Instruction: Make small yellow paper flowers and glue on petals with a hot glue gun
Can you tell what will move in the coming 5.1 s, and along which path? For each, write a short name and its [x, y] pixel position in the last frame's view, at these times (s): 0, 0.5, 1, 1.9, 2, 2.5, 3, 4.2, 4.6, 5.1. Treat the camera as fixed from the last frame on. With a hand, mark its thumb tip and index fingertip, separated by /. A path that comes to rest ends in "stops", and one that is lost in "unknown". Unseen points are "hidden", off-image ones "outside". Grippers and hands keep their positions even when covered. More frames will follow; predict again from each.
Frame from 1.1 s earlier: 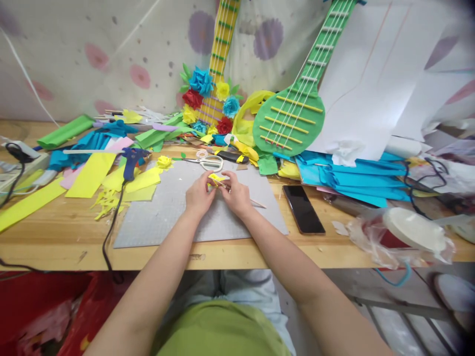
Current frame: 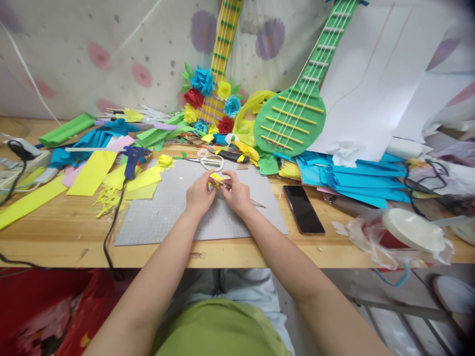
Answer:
thin wooden stick: [242, 196] [242, 196] [241, 196] [242, 197] [242, 196] [240, 195] [240, 194] [222, 184] stops
left hand: [214, 188]/[215, 171] [213, 189]/[215, 171] [215, 189]/[216, 171] [214, 186]/[216, 172] [214, 185]/[215, 172] [211, 184]/[205, 175] [221, 184]/[213, 179] [209, 175]/[208, 175] stops
right hand: [222, 187]/[221, 174] [222, 187]/[222, 173] [222, 186]/[222, 173] [221, 187]/[219, 174] [221, 187]/[220, 174] [220, 189]/[216, 176] [222, 189]/[217, 174] [220, 183]/[219, 184] [219, 183]/[218, 185] [216, 184]/[219, 177]

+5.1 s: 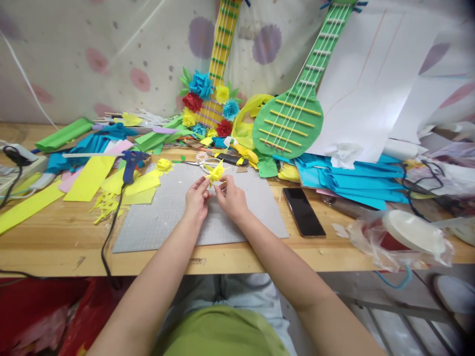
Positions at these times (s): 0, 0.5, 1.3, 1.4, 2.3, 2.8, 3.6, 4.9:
thin wooden stick: [220, 186] [217, 191] [218, 189] [218, 187] [218, 192] [217, 189] [218, 187] [237, 168]
left hand: [211, 179]/[205, 178] [206, 178]/[196, 185] [202, 175]/[200, 178] [198, 175]/[199, 178] [207, 181]/[203, 177] [205, 181]/[195, 185] [203, 177]/[200, 178] [207, 184]/[200, 177]
right hand: [216, 187]/[218, 181] [214, 193]/[221, 183] [215, 189]/[218, 194] [218, 187]/[220, 192] [214, 190]/[218, 195] [214, 190]/[215, 194] [216, 189]/[218, 193] [238, 180]/[240, 179]

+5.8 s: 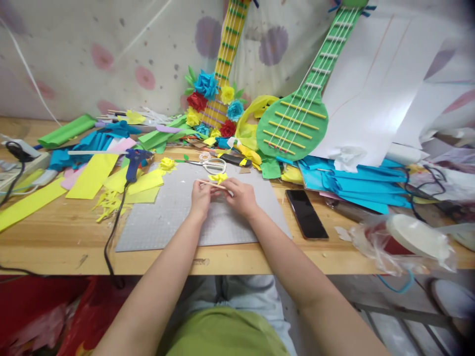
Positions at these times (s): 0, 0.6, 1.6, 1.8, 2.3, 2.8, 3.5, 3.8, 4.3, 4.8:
thin wooden stick: [218, 187] [213, 191] [211, 198] [217, 192] [223, 185] [224, 185] [224, 188] [240, 200] [242, 201] [244, 200]
left hand: [212, 184]/[207, 181] [217, 183]/[211, 179] [217, 183]/[206, 178] [216, 181]/[206, 176] [209, 181]/[200, 174] [211, 180]/[200, 176] [210, 178]/[194, 184] [213, 179]/[197, 185] [216, 179]/[203, 186] [215, 185]/[206, 183]
right hand: [225, 190]/[218, 186] [223, 195]/[216, 190] [219, 199]/[214, 195] [218, 193]/[219, 191] [227, 186]/[227, 191] [227, 186]/[228, 196] [222, 189]/[223, 188] [215, 187]/[214, 185] [217, 185]/[217, 186] [219, 186]/[219, 187]

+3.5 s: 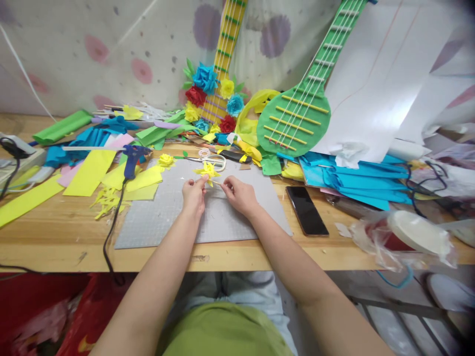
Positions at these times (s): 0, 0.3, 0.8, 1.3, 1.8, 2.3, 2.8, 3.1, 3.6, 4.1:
small yellow paper flower: [209, 172] [211, 172] [213, 172] [215, 175] [211, 173] [211, 174] [208, 175] [210, 176] [212, 173] [217, 181]
thin wooden stick: [223, 185] [240, 196] [242, 198] [244, 197] [240, 195] [240, 193] [241, 191] [241, 190] [241, 188] [227, 188]
left hand: [209, 175]/[193, 181] [213, 175]/[196, 182] [216, 176]/[203, 182] [214, 182]/[205, 179] [209, 178]/[197, 180] [211, 178]/[198, 181] [210, 178]/[200, 179] [209, 180]/[204, 178] [211, 181]/[204, 178] [219, 186]/[205, 179]
right hand: [222, 186]/[223, 184] [215, 183]/[213, 181] [217, 182]/[217, 183] [219, 183]/[219, 184] [219, 185]/[220, 184] [219, 183]/[220, 184] [220, 183]/[219, 184] [222, 183]/[221, 183] [224, 181]/[223, 183] [228, 186]/[227, 187]

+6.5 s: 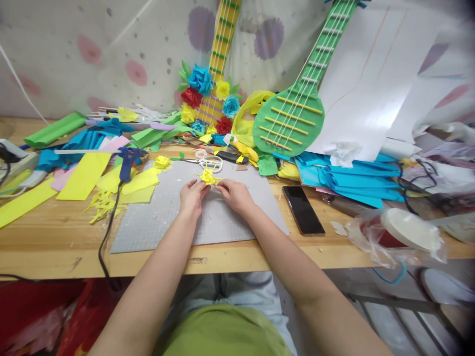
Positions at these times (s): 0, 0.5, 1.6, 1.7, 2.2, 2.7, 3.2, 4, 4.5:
small yellow paper flower: [209, 177] [202, 175] [202, 173] [202, 173] [204, 174] [205, 175] [205, 176] [193, 172] [217, 184]
thin wooden stick: [226, 186] [231, 187] [212, 183] [211, 183] [212, 184] [212, 185] [213, 186] [218, 180] [228, 181]
left hand: [206, 182]/[196, 180] [202, 180]/[190, 181] [200, 180]/[187, 181] [200, 180]/[187, 181] [202, 180]/[189, 181] [203, 181]/[189, 180] [203, 181]/[188, 182] [191, 177]/[180, 179] [215, 188]/[205, 183]
right hand: [219, 186]/[218, 187] [306, 201]/[300, 199] [216, 187]/[217, 188] [217, 187]/[217, 190] [219, 188]/[219, 191] [220, 189]/[219, 193] [220, 190]/[219, 193] [223, 193]/[224, 193] [226, 192]/[226, 187]

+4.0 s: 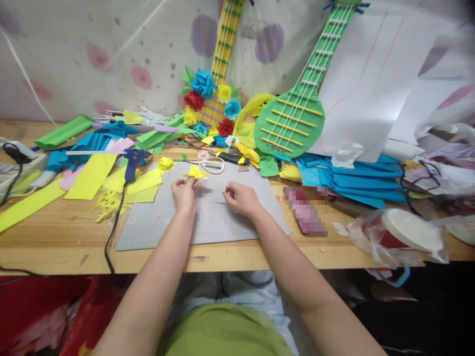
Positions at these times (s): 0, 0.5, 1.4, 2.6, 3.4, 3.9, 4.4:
small yellow paper flower: [196, 173] [219, 184] [229, 175] [225, 176] [221, 177] [215, 173] [211, 174]
thin wooden stick: [220, 181] [230, 181] [234, 177] [229, 178] [225, 179] [223, 179] [219, 186]
left hand: [194, 178]/[183, 180] [217, 188]/[207, 183] [222, 188]/[224, 188] [222, 186]/[219, 184] [214, 179]/[209, 177] [211, 178]/[204, 177] [204, 181]/[200, 175]
right hand: [225, 194]/[226, 194] [228, 192]/[228, 187] [231, 185]/[230, 185] [228, 186]/[227, 185] [225, 187]/[225, 185] [223, 180]/[227, 183] [221, 189]/[223, 192]

